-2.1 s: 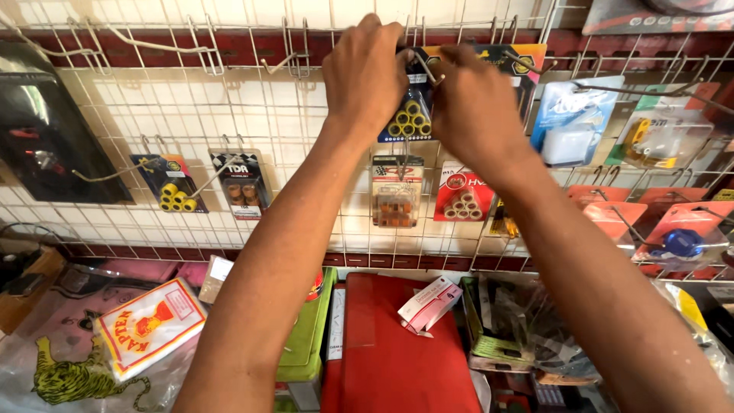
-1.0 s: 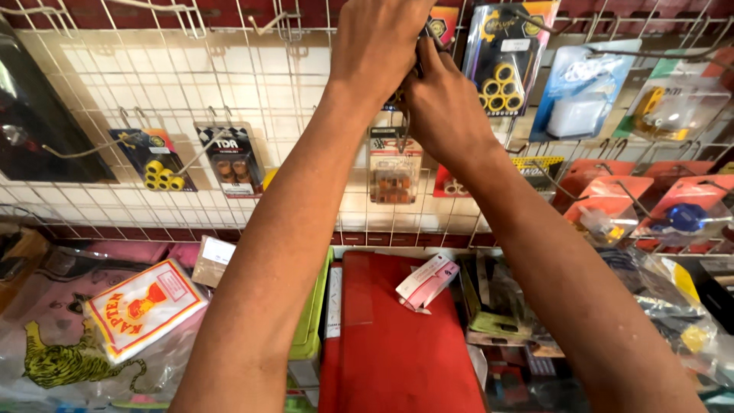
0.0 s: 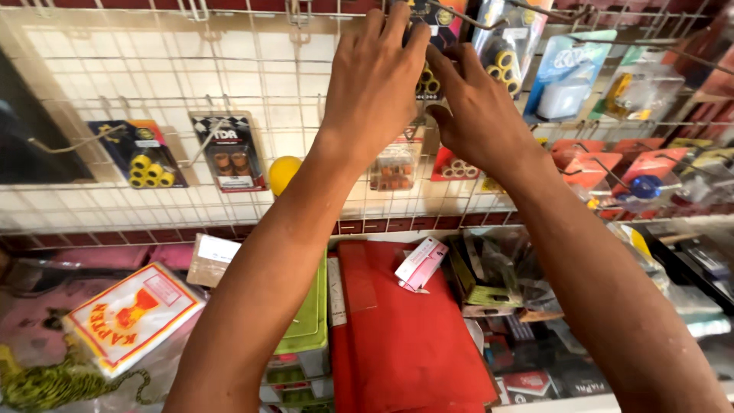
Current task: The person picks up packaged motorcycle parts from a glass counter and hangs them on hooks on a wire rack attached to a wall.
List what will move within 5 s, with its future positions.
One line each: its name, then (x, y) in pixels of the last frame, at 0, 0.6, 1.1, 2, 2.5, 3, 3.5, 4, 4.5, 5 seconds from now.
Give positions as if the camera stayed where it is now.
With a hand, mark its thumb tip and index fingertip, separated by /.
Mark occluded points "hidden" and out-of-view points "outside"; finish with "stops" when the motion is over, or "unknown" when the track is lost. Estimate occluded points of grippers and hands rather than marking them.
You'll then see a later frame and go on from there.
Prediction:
left hand: (399, 79)/(417, 33) (542, 202)/(570, 171) outside outside outside outside outside outside outside outside
right hand: (436, 115)/(430, 45) (574, 234)/(593, 176) outside outside outside outside outside outside outside outside

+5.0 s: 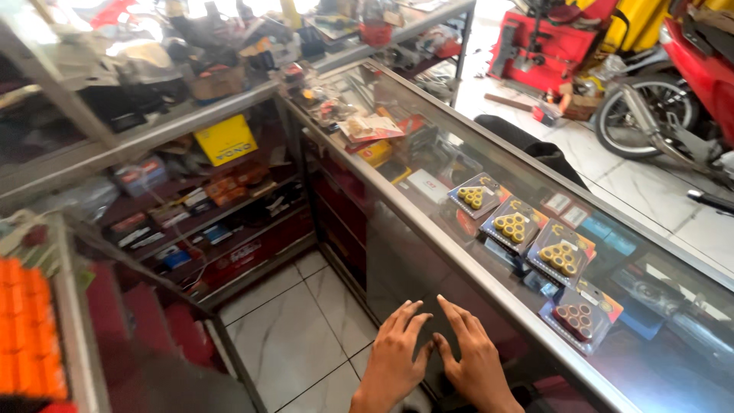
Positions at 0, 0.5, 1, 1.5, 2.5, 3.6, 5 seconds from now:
blister pack of yellow roller weights: (476, 195) (476, 195) (476, 195) (476, 195) (464, 188) (451, 189) outside
left hand: (431, 343)/(428, 314) (434, 242)/(438, 220) (450, 198)/(458, 181) (464, 183)/(460, 167) (447, 173)/(452, 164) (453, 151)/(450, 164) outside
right hand: (436, 337)/(440, 296) (440, 242)/(448, 212) (447, 222)/(459, 193) (442, 205)/(468, 187) (453, 185)/(482, 173) (437, 189)/(453, 183) outside

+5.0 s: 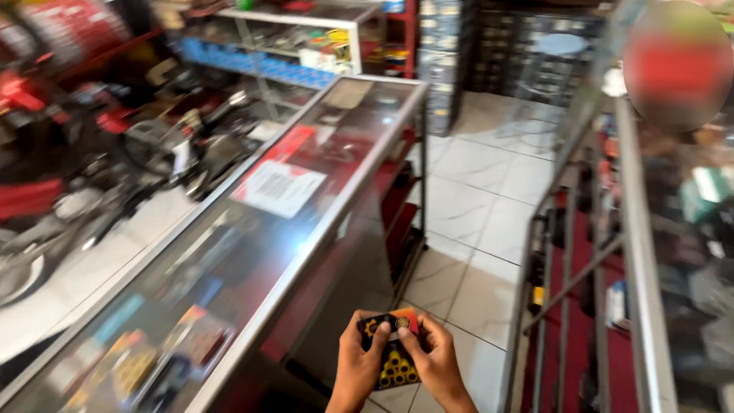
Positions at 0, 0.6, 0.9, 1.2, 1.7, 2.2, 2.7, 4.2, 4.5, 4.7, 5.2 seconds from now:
blister pack of yellow roller weights: (391, 349) (465, 277) (473, 243) (489, 224) (535, 170) (565, 150) (576, 114) (671, 19) outside outside outside
left hand: (387, 323)/(385, 325) (467, 253)/(465, 255) (479, 214)/(476, 215) (494, 199)/(493, 200) (545, 141)/(541, 144) (578, 122)/(575, 124) (584, 89)/(583, 92) outside outside outside outside
right hand: (402, 330)/(397, 323) (477, 253)/(476, 255) (485, 219)/(486, 219) (502, 202)/(502, 201) (551, 147)/(550, 147) (583, 129)/(583, 129) (591, 95)/(591, 94) (686, 14)/(705, 8) outside outside outside

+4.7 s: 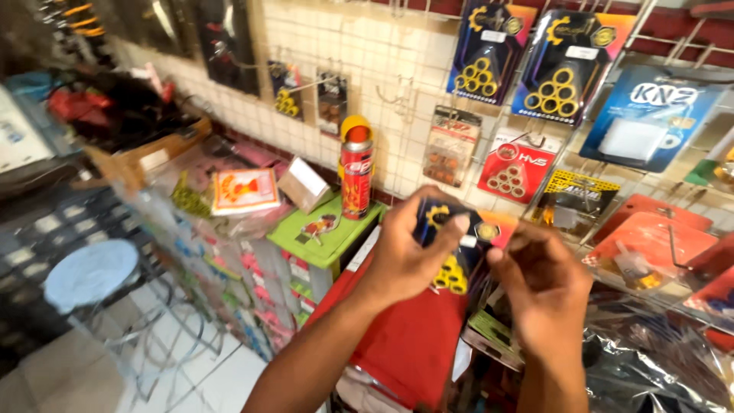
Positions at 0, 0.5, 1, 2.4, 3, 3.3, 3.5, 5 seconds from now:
blister pack of yellow roller weights: (459, 245) (461, 134) (468, 60) (474, 72) (467, 65) (458, 56) (458, 52) (470, 48)
left hand: (464, 222)/(458, 216) (470, 106)/(471, 102) (475, 18)/(471, 12) (465, 48)/(468, 37) (465, 49)/(461, 58) (459, 35)/(452, 38) (461, 35)/(450, 36) (455, 49)/(444, 49)
right hand: (493, 254)/(505, 231) (487, 118)/(499, 93) (496, 25)/(503, 13) (503, 33)/(496, 16) (493, 31)/(492, 16) (492, 29)/(489, 9) (495, 40)/(492, 3) (468, 96)/(459, 50)

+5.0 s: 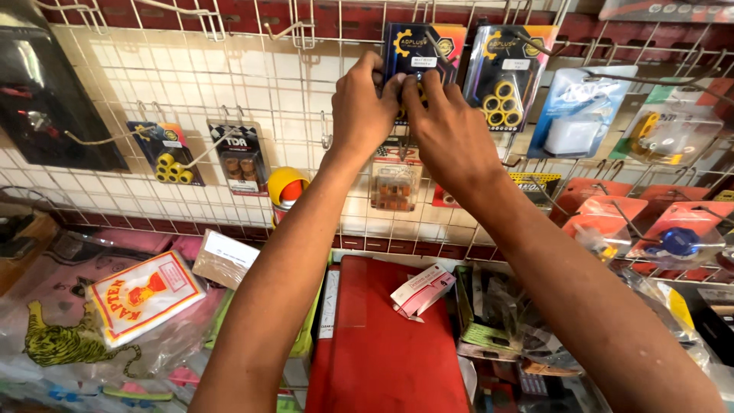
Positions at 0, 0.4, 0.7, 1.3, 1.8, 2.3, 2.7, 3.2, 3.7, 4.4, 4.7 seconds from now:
blister pack of yellow roller weights: (421, 71) (423, 72) (425, 73) (433, 97) (433, 97) (433, 97) hidden hidden hidden hidden hidden
left hand: (401, 74)/(387, 76) (396, 86)/(384, 80) (394, 89)/(379, 74) (400, 177)/(396, 140) (405, 339)/(395, 302) outside outside unknown
right hand: (434, 124)/(415, 77) (438, 125)/(417, 76) (441, 131)/(417, 76) (442, 214)/(449, 169) (429, 344)/(424, 303) outside outside unknown

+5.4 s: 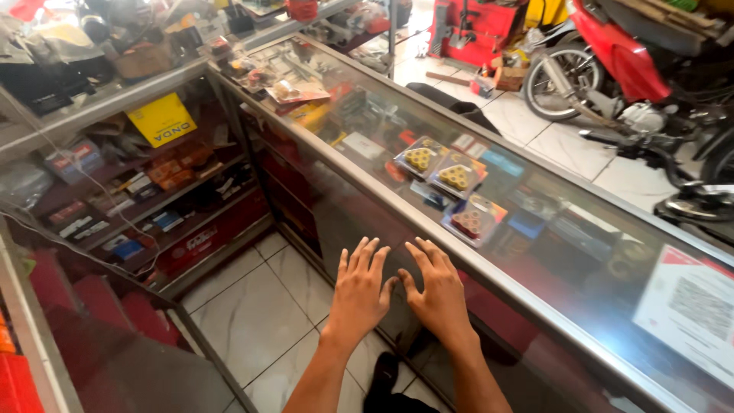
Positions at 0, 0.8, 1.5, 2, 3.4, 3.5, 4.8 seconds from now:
blister pack of yellow roller weights: (420, 157) (420, 157) (420, 157) (417, 147) (390, 151) (390, 152) (435, 203)
left hand: (393, 280)/(386, 247) (383, 169)/(386, 143) (405, 142)/(403, 128) (402, 142)/(402, 140) (381, 117)/(379, 129) (381, 118)/(378, 130) (422, 162)/(437, 172)
right hand: (403, 272)/(411, 242) (386, 166)/(393, 145) (397, 148)/(404, 130) (388, 144)/(397, 124) (380, 153)/(400, 136) (379, 153)/(400, 136) (410, 194)/(462, 180)

